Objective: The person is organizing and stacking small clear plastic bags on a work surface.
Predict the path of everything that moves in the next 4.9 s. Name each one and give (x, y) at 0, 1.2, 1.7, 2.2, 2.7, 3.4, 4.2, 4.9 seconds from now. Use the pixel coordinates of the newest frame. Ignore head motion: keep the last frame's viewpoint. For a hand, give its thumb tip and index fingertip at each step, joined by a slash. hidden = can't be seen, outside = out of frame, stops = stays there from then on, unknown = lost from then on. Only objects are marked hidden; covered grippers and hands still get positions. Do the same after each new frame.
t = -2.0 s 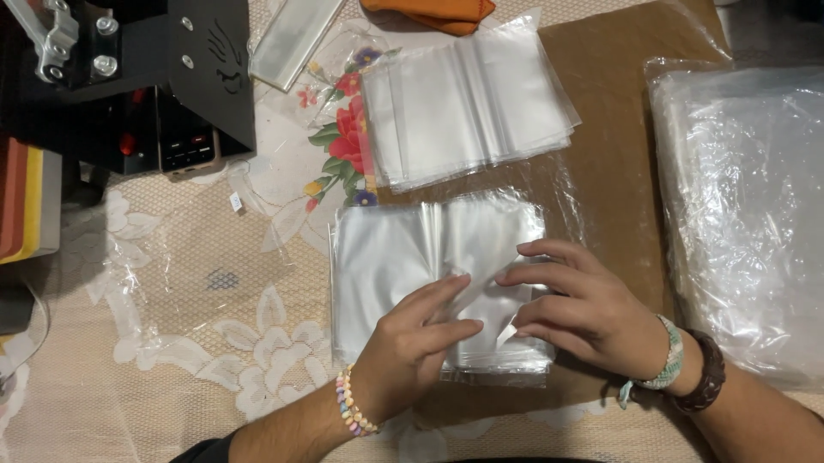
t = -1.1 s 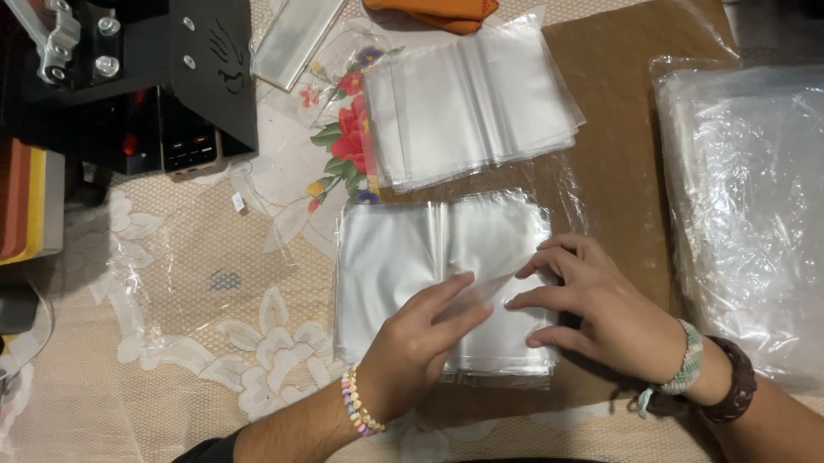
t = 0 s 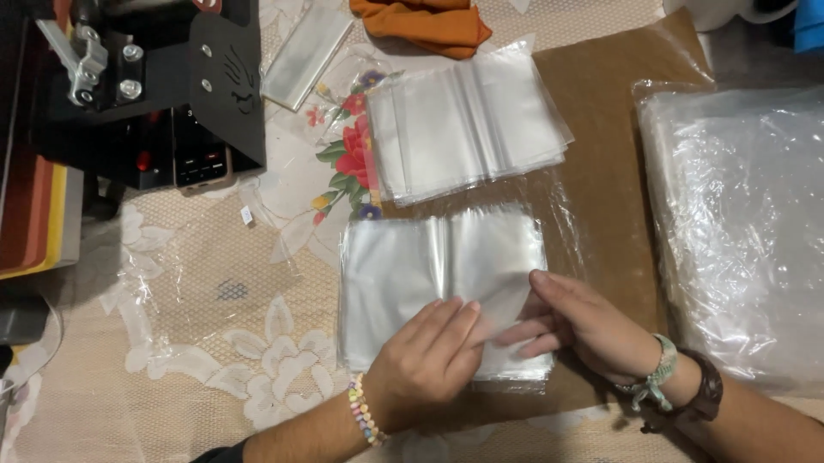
bunch of small clear plastic bags: (442, 296) (460, 107) (466, 123) stops
left hand: (482, 345)/(467, 347) (405, 127)/(396, 112) (503, 378)/(499, 281) (484, 379)/(487, 320) (473, 337)/(478, 327) (490, 374)/(476, 339) (491, 362)/(488, 321) (477, 335)/(478, 337)
right hand: (531, 276)/(522, 309) (517, 84)/(518, 70) (528, 323)/(508, 285) (513, 352)/(508, 330) (526, 300)/(529, 278) (510, 334)/(511, 326) (517, 347)/(511, 325) (523, 313)/(513, 296)

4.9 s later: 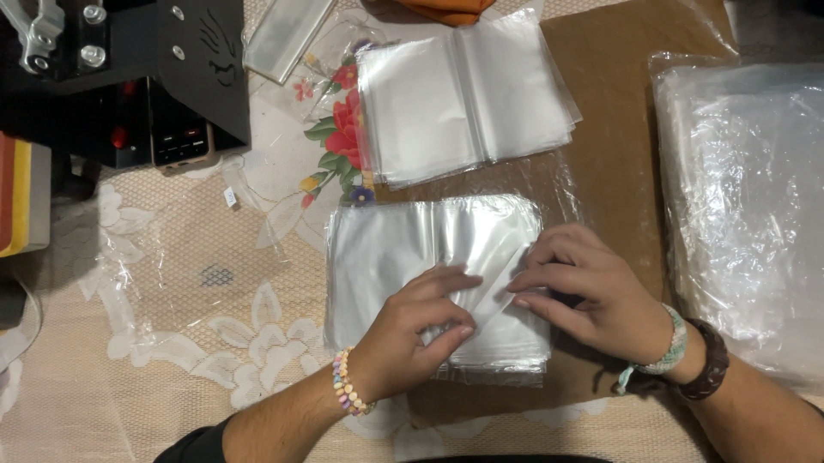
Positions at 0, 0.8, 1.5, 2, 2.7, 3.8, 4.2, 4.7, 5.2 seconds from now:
left hand: (471, 328)/(472, 329) (487, 363)/(492, 310) (429, 327)/(485, 353) (485, 366)/(488, 324) (468, 321)/(468, 323) (475, 330)/(467, 330) (467, 326)/(459, 313) (473, 335)/(471, 325) (466, 326)/(488, 316)
right hand: (520, 306)/(510, 287) (505, 320)/(504, 309) (538, 289)/(536, 286) (511, 333)/(508, 315) (517, 343)/(496, 313) (518, 320)/(503, 309) (511, 335)/(508, 324) (514, 321)/(508, 300) (512, 336)/(503, 299)

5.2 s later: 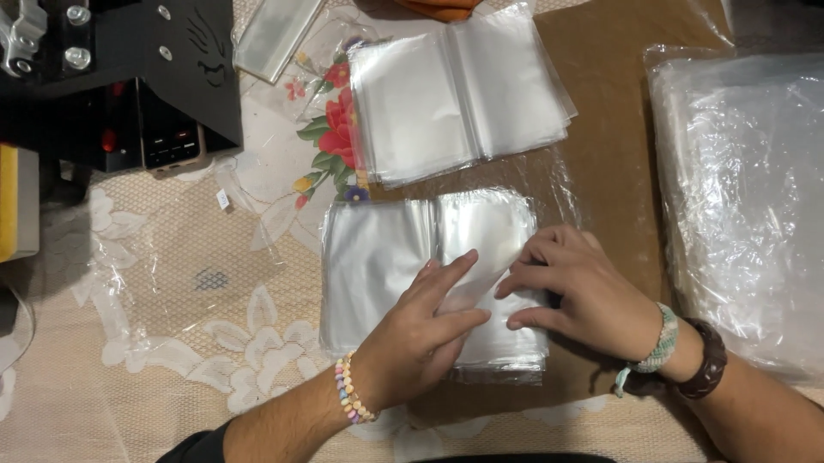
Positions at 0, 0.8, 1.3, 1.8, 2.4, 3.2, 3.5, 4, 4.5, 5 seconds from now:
left hand: (463, 325)/(484, 315) (459, 318)/(473, 286) (431, 314)/(454, 326) (488, 368)/(469, 329) (448, 312)/(472, 280) (472, 331)/(465, 326) (469, 325)/(448, 330) (484, 349)/(483, 319) (477, 345)/(473, 331) (445, 318)/(495, 297)
right hand: (509, 334)/(500, 297) (520, 296)/(517, 291) (515, 337)/(503, 305) (503, 321)/(505, 304) (516, 331)/(496, 301) (517, 302)/(510, 280) (529, 305)/(510, 307) (505, 324)/(501, 308) (506, 320)/(499, 303) (517, 337)/(500, 296)

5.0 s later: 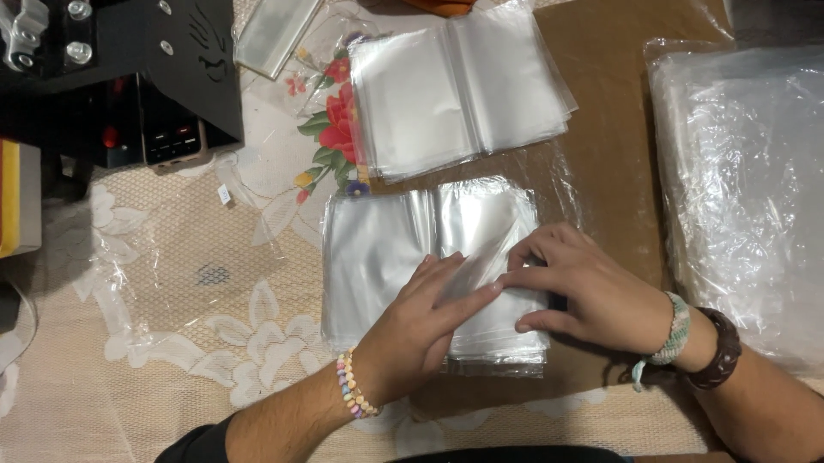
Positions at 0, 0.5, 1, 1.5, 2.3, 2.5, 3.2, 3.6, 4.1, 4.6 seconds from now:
left hand: (445, 311)/(495, 289) (477, 334)/(480, 319) (474, 326)/(468, 322) (472, 319)/(452, 321) (473, 324)/(463, 325) (471, 319)/(465, 319) (486, 341)/(478, 315) (487, 349)/(479, 320) (470, 322)/(468, 319) (432, 310)/(486, 290)
right hand: (517, 330)/(500, 289) (505, 313)/(498, 301) (516, 301)/(514, 287) (516, 317)/(509, 303) (515, 295)/(525, 276) (521, 338)/(506, 293) (498, 329)/(490, 312) (503, 314)/(497, 304) (515, 300)/(511, 288) (503, 315)/(499, 297)

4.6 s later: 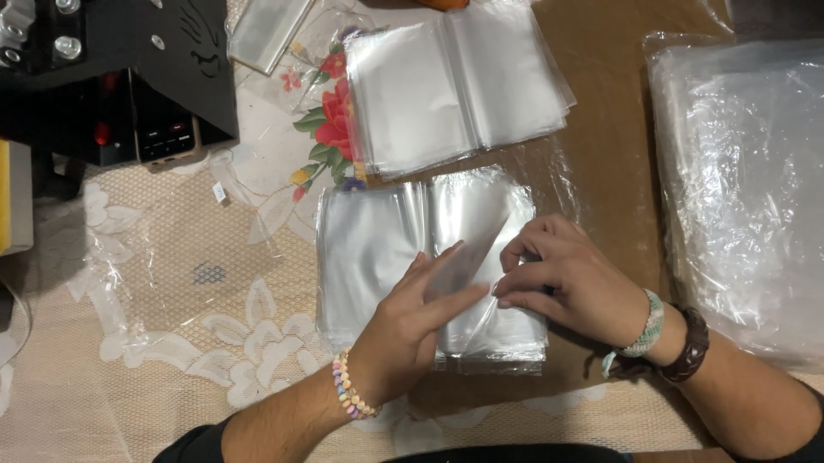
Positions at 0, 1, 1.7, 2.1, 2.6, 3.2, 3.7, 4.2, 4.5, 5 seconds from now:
bunch of small clear plastic bags: (426, 260) (426, 259) (411, 247) (425, 262) stops
left hand: (430, 308)/(484, 287) (484, 354)/(470, 309) (426, 290)/(445, 266) (461, 319)/(454, 324) (430, 301)/(454, 277) (448, 309)/(453, 310) (429, 310)/(476, 301) (452, 310)/(456, 312) (439, 300)/(455, 279) (430, 311)/(475, 296)
right hand: (501, 312)/(497, 294) (500, 340)/(492, 322) (504, 330)/(501, 326) (513, 319)/(501, 310) (509, 326)/(487, 291) (514, 287)/(511, 265) (505, 317)/(500, 295) (510, 297)/(502, 273) (517, 297)/(506, 282) (505, 310)/(491, 286)

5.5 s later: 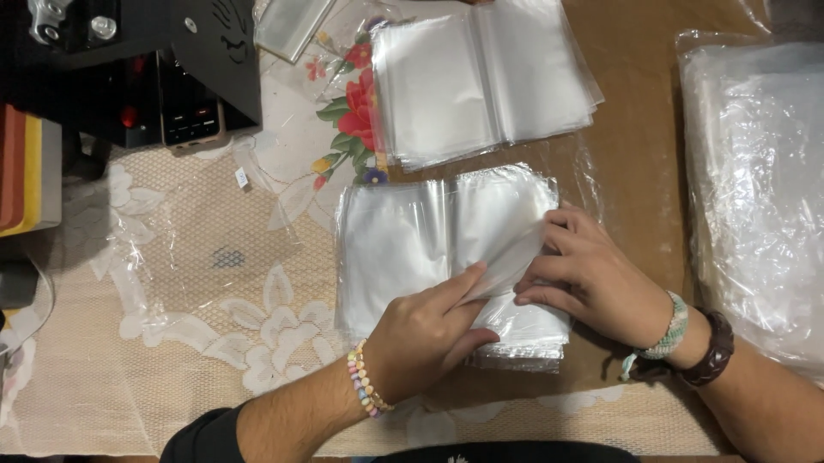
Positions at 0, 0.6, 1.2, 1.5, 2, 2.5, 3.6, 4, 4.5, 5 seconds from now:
left hand: (496, 335)/(489, 290) (473, 302)/(477, 298) (447, 293)/(452, 257) (437, 301)/(469, 292) (483, 316)/(479, 302) (447, 295)/(466, 270) (489, 323)/(465, 323) (473, 303)/(470, 305) (485, 309)/(468, 313) (469, 290)/(406, 195)
right hand: (519, 308)/(525, 290) (536, 282)/(537, 263) (540, 317)/(542, 277) (532, 319)/(510, 275) (529, 294)/(527, 277) (547, 312)/(527, 262) (526, 304)/(543, 289) (531, 300)/(531, 283) (571, 226)/(487, 259) (503, 248)/(508, 253)

